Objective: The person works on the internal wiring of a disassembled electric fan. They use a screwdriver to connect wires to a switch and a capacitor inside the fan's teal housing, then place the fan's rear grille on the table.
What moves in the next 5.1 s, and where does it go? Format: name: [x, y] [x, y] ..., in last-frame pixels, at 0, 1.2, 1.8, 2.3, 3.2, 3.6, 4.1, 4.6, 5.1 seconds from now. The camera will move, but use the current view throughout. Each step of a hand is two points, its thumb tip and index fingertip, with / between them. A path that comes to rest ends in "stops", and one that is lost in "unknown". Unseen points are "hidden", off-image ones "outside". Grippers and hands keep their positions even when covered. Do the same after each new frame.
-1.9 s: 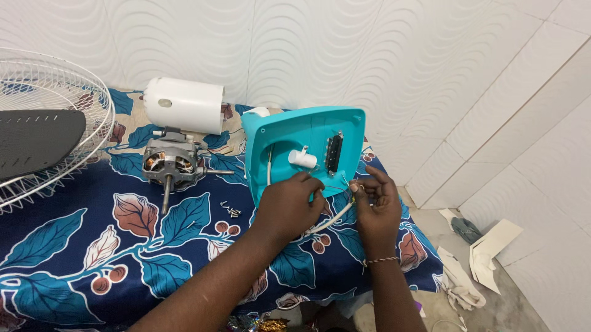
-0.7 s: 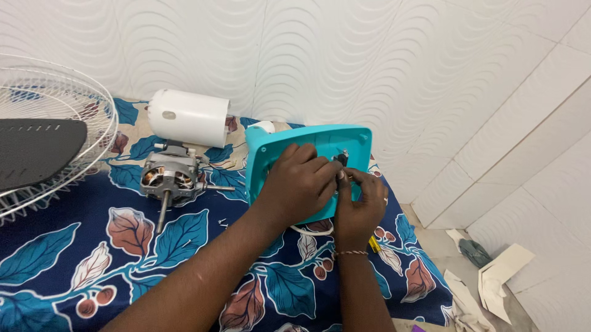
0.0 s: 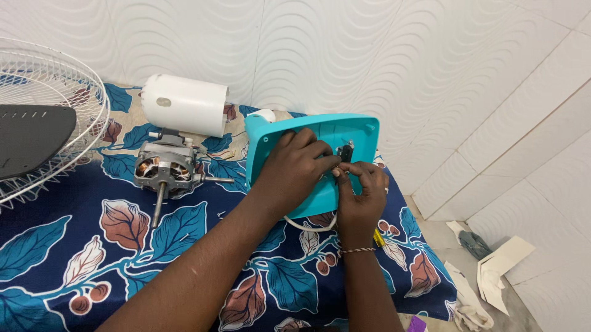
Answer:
right hand: [334, 171]/[340, 166] [341, 168]/[346, 166] [339, 169]/[344, 167] [337, 167]/[341, 166] [335, 164]/[338, 163] [332, 164]/[336, 163] [333, 164]/[337, 165] [334, 162]/[338, 163] [350, 161]/[352, 158]

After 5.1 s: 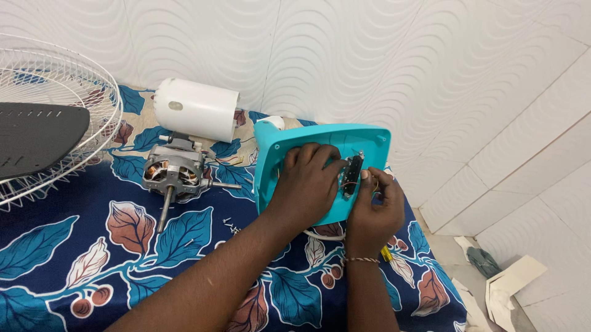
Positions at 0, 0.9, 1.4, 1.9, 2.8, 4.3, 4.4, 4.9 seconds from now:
left hand: [337, 178]/[343, 163] [346, 181]/[348, 174] [343, 181]/[346, 169] [348, 172]/[339, 169] [343, 180]/[341, 171] [346, 178]/[348, 163] stops
right hand: [367, 173]/[369, 171] [356, 177]/[352, 179] [348, 178]/[352, 179] [348, 184]/[353, 179] [352, 179]/[358, 183] [351, 177]/[356, 176] stops

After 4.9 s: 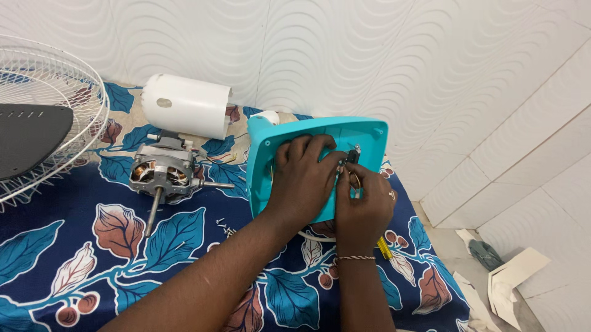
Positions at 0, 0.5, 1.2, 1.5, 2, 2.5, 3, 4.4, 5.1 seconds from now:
left hand: [338, 169]/[341, 157] [335, 169]/[339, 157] [338, 171]/[337, 157] [340, 168]/[341, 149] [338, 169]/[335, 156] [338, 169]/[334, 165] [339, 177]/[344, 167] [331, 190]/[338, 176] [331, 192]/[331, 179]

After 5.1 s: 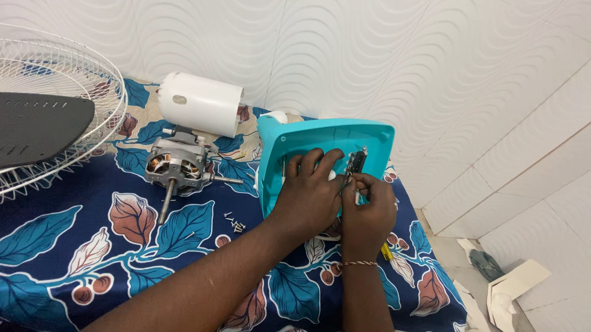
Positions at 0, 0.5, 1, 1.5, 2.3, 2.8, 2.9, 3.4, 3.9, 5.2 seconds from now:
white power cable: [327, 238] [326, 237] [325, 239] [323, 238] [309, 238] [309, 243] [310, 244] [306, 235] [303, 222] [306, 234]
left hand: [339, 193]/[339, 181] [335, 193]/[342, 178] [338, 192]/[339, 181] [335, 192]/[339, 182] [263, 241]/[273, 226] [259, 226]/[248, 219] [260, 227]/[247, 218] [258, 232]/[249, 206] [261, 234]/[252, 206] [252, 229]/[250, 214]
right hand: [349, 181]/[356, 180] [352, 178]/[358, 175] [347, 183]/[353, 181] [355, 190]/[359, 181] [373, 189]/[370, 184] [360, 182]/[358, 183] [348, 199]/[353, 198] [313, 245]/[313, 237] [312, 224]/[311, 216] [319, 216]/[323, 213]

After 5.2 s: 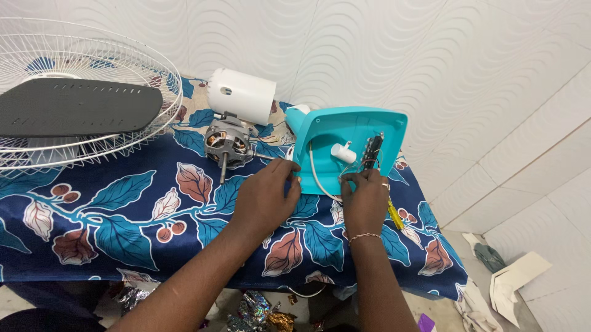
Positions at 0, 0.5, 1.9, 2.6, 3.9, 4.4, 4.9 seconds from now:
left hand: [298, 181]/[296, 172] [297, 180]/[296, 171] [319, 188]/[319, 181] [347, 179]/[337, 178] [341, 173]/[338, 177] stops
right hand: [342, 182]/[346, 180] [345, 185]/[347, 182] [348, 178]/[351, 178] [356, 176]/[357, 174] [356, 175]/[353, 174] stops

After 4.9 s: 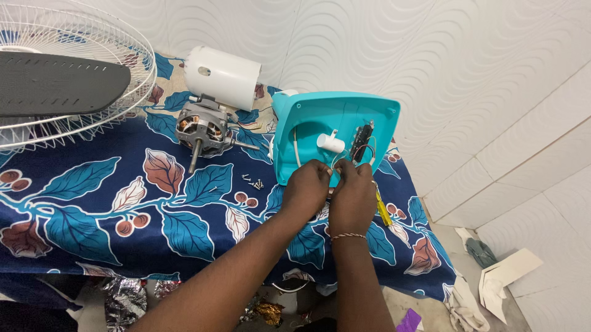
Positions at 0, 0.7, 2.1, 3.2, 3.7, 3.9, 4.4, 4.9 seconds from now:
white power cable: [330, 191] [330, 191] [330, 191] [330, 191] [330, 191] [330, 191] [320, 189] [315, 191]
left hand: [329, 169]/[326, 174] [327, 168]/[324, 170] [331, 171]/[329, 174] [327, 170]/[326, 173] [324, 168]/[329, 175] [324, 166]/[327, 164] [299, 159]/[297, 152] [292, 168]/[268, 144]
right hand: [343, 173]/[339, 167] [339, 170]/[336, 168] [337, 171]/[336, 167] [339, 176]/[340, 167] [348, 176]/[346, 168] [348, 177]/[346, 168] [347, 174]/[347, 175] [314, 192]/[320, 185]

